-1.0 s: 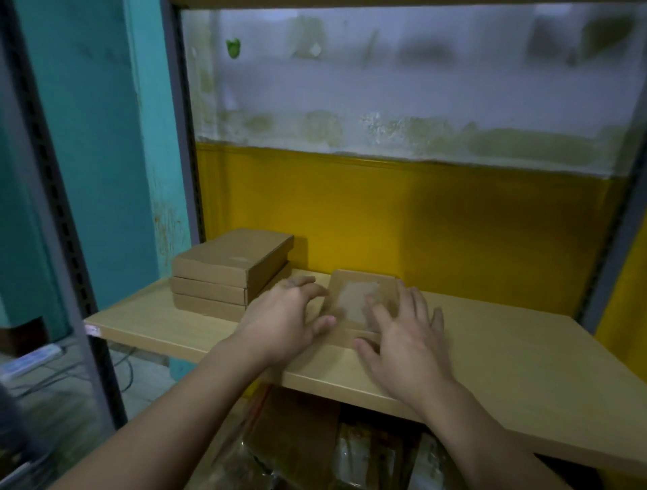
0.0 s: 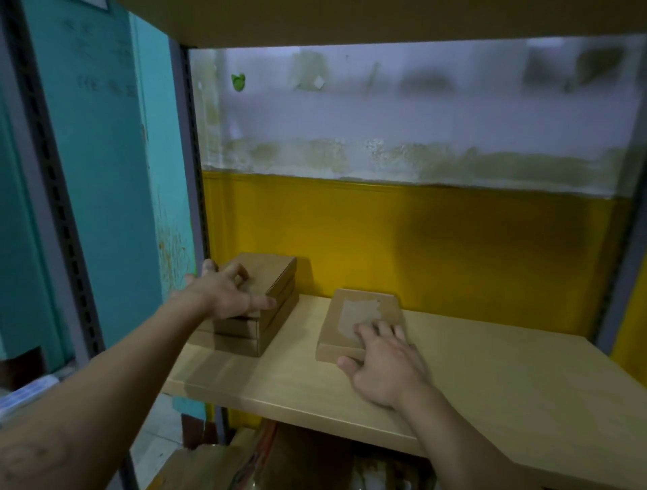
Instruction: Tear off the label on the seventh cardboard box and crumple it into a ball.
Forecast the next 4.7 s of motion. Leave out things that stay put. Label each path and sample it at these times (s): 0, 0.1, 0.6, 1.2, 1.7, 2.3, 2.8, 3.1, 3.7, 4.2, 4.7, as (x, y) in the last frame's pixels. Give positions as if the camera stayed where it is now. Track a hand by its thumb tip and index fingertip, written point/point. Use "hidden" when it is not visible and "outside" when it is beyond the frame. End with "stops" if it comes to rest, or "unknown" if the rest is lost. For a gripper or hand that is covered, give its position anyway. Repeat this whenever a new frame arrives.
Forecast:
flat cardboard box with torn label patch: (361, 322) (373, 322) (441, 336) (503, 352) (498, 354) (498, 354) (514, 359) (495, 347) (504, 359) stops
plain flat cardboard box: (253, 278) (256, 259) (348, 311) (395, 334) (397, 327) (408, 330) (401, 340) stops
plain flat cardboard box: (248, 321) (248, 321) (248, 321) (248, 321) (259, 292) (338, 316) (329, 326) stops
flat cardboard box with small white marks: (246, 341) (246, 341) (246, 341) (246, 341) (246, 341) (246, 341) (250, 317) (257, 311) (251, 320) stops
left hand: (277, 302)/(248, 271) (282, 292)/(253, 239) (383, 335)/(338, 292) (365, 317)/(345, 286) (272, 311)/(233, 287) (365, 334)/(321, 307) (310, 309)/(281, 285) (298, 312)/(270, 294) (306, 331)/(299, 301) (334, 349)/(321, 323) (354, 349)/(346, 310)
right hand: (338, 351)/(353, 321) (352, 349)/(366, 323) (428, 368)/(439, 346) (399, 343)/(407, 319) (355, 345)/(370, 321) (364, 353)/(383, 330) (425, 326)/(434, 315) (424, 340)/(444, 327) (426, 349)/(435, 339) (410, 369)/(422, 335) (408, 370)/(429, 321)

